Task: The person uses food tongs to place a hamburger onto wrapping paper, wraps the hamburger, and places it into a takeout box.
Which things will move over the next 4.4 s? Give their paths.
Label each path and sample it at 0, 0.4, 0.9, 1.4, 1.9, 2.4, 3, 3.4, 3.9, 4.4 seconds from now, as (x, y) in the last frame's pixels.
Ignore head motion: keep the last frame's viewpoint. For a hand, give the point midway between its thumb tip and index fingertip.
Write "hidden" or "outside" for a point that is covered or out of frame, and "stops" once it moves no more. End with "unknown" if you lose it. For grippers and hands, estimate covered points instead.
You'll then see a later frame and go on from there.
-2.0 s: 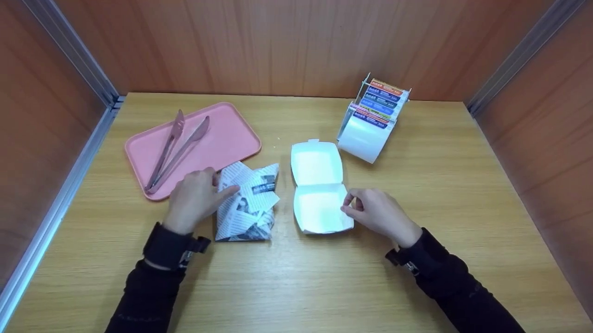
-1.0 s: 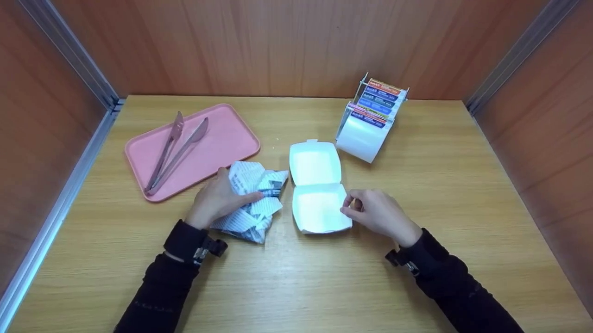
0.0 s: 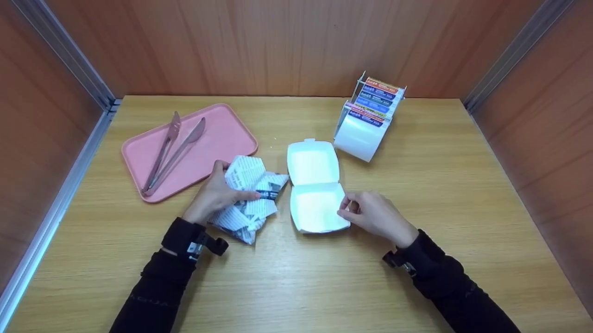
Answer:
hamburger wrapped in newsprint-pattern paper: (248, 198) (243, 198) (246, 186) (316, 194) (319, 202) (319, 206) (313, 207) stops
left hand: (241, 181) (233, 179) (240, 168) (316, 180) (323, 192) (318, 217) (314, 217) stops
right hand: (336, 214) (334, 217) (336, 211) (350, 183) (339, 206) (351, 219) (333, 219) (332, 220) (338, 213) (329, 188)

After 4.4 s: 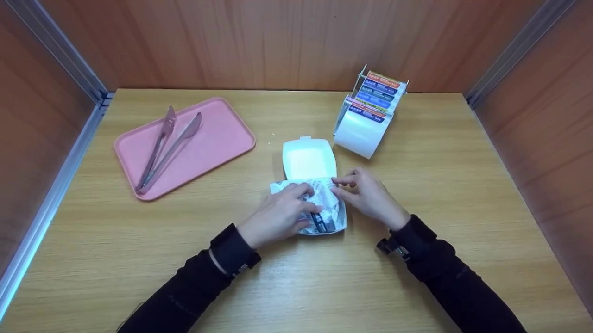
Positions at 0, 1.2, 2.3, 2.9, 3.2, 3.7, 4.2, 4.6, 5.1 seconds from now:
left hand: (313, 219) (314, 221) (316, 219) (279, 223) (284, 222) (292, 226) (287, 222) (284, 219) (281, 188)
right hand: (328, 186) (328, 195) (326, 193) (324, 199) (325, 199) (323, 199) (321, 201) stops

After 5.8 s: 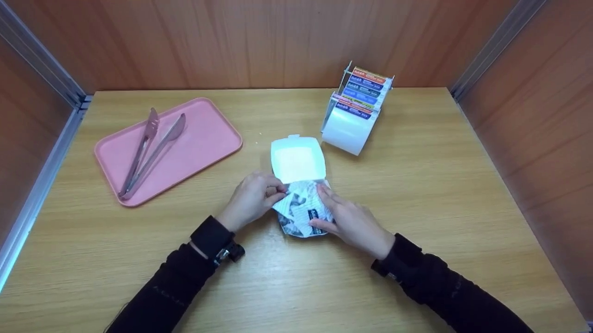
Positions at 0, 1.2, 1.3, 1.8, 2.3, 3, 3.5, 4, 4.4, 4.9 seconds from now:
left hand: (282, 196) (283, 218) (283, 217) (282, 209) (286, 202) (284, 201) (285, 201) (282, 197) (264, 175) (261, 152)
right hand: (309, 205) (310, 206) (309, 206) (309, 206) (309, 206) (309, 206) (324, 219) (320, 218) (330, 199) (330, 191)

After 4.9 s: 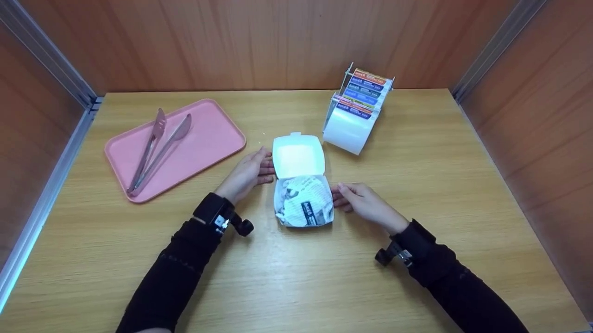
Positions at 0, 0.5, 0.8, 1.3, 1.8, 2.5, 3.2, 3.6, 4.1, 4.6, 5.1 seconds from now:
white and red clamshell takeout box: (301, 179) (296, 179) (295, 180) (302, 198) (301, 202) (300, 201) (300, 200) (300, 199) (300, 203) (301, 202) (303, 183)
left hand: (263, 151) (256, 147) (254, 146) (271, 182) (283, 219) (289, 211) (289, 211) (288, 210) (287, 208) (284, 203) (284, 185)
right hand: (330, 189) (325, 189) (323, 190) (325, 194) (318, 186) (303, 213) (301, 219) (300, 213) (300, 210) (303, 219) (315, 173)

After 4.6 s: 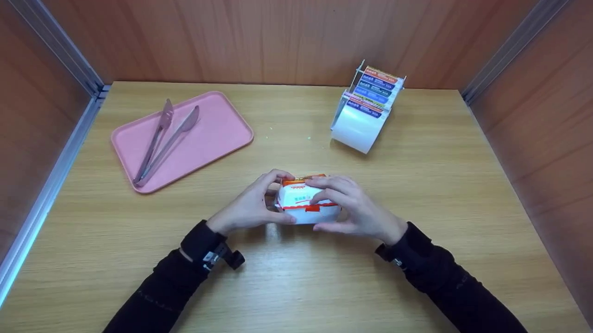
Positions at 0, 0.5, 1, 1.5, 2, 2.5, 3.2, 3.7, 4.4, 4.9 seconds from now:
white and red clamshell takeout box: (309, 199) (313, 180) (318, 172) (324, 183) stops
left hand: (292, 199) (292, 181) (298, 174) (303, 181) stops
right hand: (311, 216) (325, 170) (329, 163) (319, 197) (321, 195) (327, 187) (330, 195) (341, 190) (346, 187) (326, 202)

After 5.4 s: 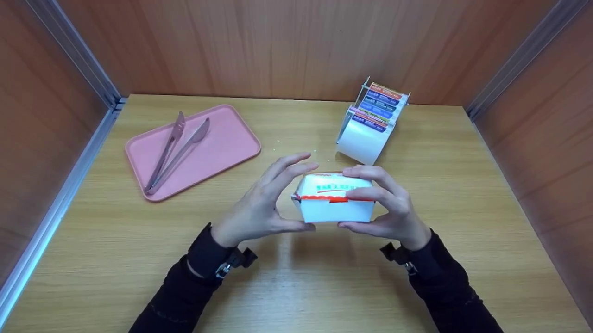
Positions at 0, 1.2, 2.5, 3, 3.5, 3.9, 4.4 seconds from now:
white and red clamshell takeout box: (335, 196) (326, 195) (321, 192) (312, 187) (306, 184) (306, 176) (306, 172)
left hand: (312, 197) (307, 198) (302, 196) (293, 190) (286, 187) stops
right hand: (338, 210) (339, 200) (341, 195) (331, 191) (321, 192) stops

